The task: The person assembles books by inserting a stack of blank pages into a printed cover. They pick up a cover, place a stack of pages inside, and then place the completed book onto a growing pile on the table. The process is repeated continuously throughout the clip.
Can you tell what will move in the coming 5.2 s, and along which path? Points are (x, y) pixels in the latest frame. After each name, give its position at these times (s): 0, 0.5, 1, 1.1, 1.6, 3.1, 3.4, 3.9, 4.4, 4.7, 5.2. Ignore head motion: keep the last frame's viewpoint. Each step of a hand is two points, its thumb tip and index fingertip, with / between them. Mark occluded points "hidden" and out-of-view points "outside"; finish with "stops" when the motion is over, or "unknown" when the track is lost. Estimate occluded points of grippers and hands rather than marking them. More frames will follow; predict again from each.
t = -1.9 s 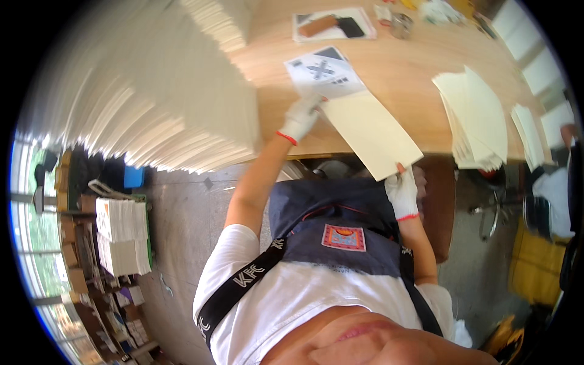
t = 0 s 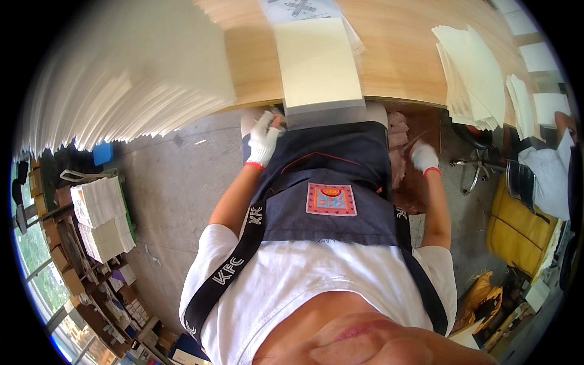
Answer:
stack of cream blank pages: (318, 60) (310, 61) (310, 47) (308, 23) hidden hidden hidden hidden hidden hidden hidden
clear printed plastic cover: (318, 66) (310, 61) (310, 47) (308, 23) hidden hidden hidden hidden hidden hidden hidden
stack of cream blank pages: (484, 71) (484, 71) (484, 71) (484, 71) hidden (474, 70) (492, 51) (363, 52) (362, 57) (368, 68) (360, 96)
left hand: (279, 120)/(279, 119) (280, 102)/(276, 107) (287, 79)/(278, 79) (283, 76)/(265, 70) unknown
right hand: (419, 143)/(418, 140) (350, 93)/(357, 91) (355, 87)/(351, 91) (355, 72)/(348, 74) unknown

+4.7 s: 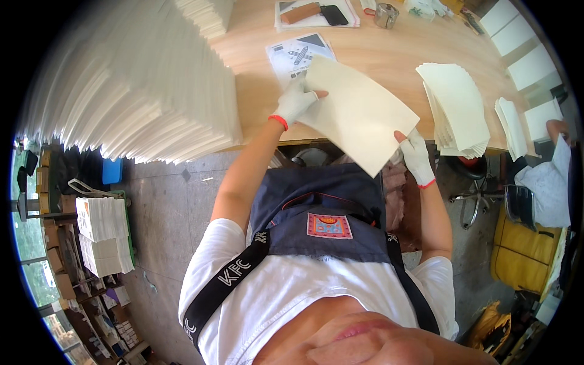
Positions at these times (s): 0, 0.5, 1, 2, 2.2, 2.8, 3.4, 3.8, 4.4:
stack of cream blank pages: (358, 113) (352, 140) (349, 122) (315, 101) (314, 99) (315, 104) (310, 105) (313, 94) hidden
clear printed plastic cover: (301, 62) (308, 70) (305, 67) (317, 104) (316, 103) (316, 109) (310, 105) (313, 93) hidden
left hand: (321, 94)/(313, 79) (292, 105)/(297, 97) (290, 102)/(298, 95) (320, 157)/(324, 154) (297, 152)/(301, 153) (286, 157)/(284, 154) (284, 142)/(279, 144) (289, 114)/(282, 104) unknown
right hand: (398, 135)/(395, 129) (394, 149)/(387, 143) (381, 148)/(379, 143) (344, 143)/(333, 139) (315, 157)/(314, 150) (411, 192)/(416, 189) (347, 125)/(354, 121) (350, 123)/(346, 129) unknown

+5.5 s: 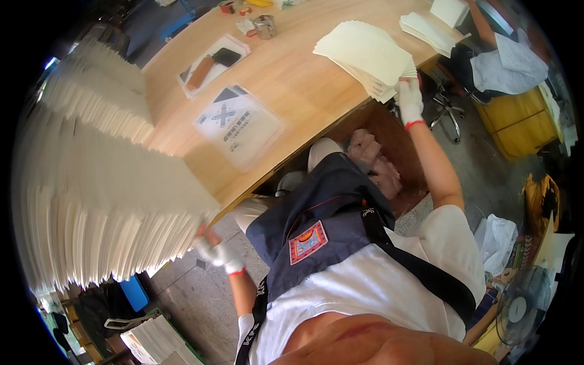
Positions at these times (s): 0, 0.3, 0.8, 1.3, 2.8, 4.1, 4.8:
stack of cream blank pages: (367, 52) (366, 53) (360, 47) (315, 115) (294, 141) (255, 139) (250, 142)
clear printed plastic cover: (237, 125) (237, 125) (237, 125) (234, 124) (232, 124) (262, 139) (258, 142)
left hand: (207, 232)/(203, 221) (268, 185)/(265, 178) (251, 160)/(245, 150) (240, 159)/(241, 150) (237, 162)/(240, 154) (296, 176)/(296, 173) (264, 197)/(269, 193)
right hand: (401, 83)/(401, 84) (395, 75)/(391, 80) (399, 57)/(394, 59) (366, 105)/(354, 101) (335, 151)/(329, 141) (291, 156)/(286, 159) (282, 187)/(284, 185)

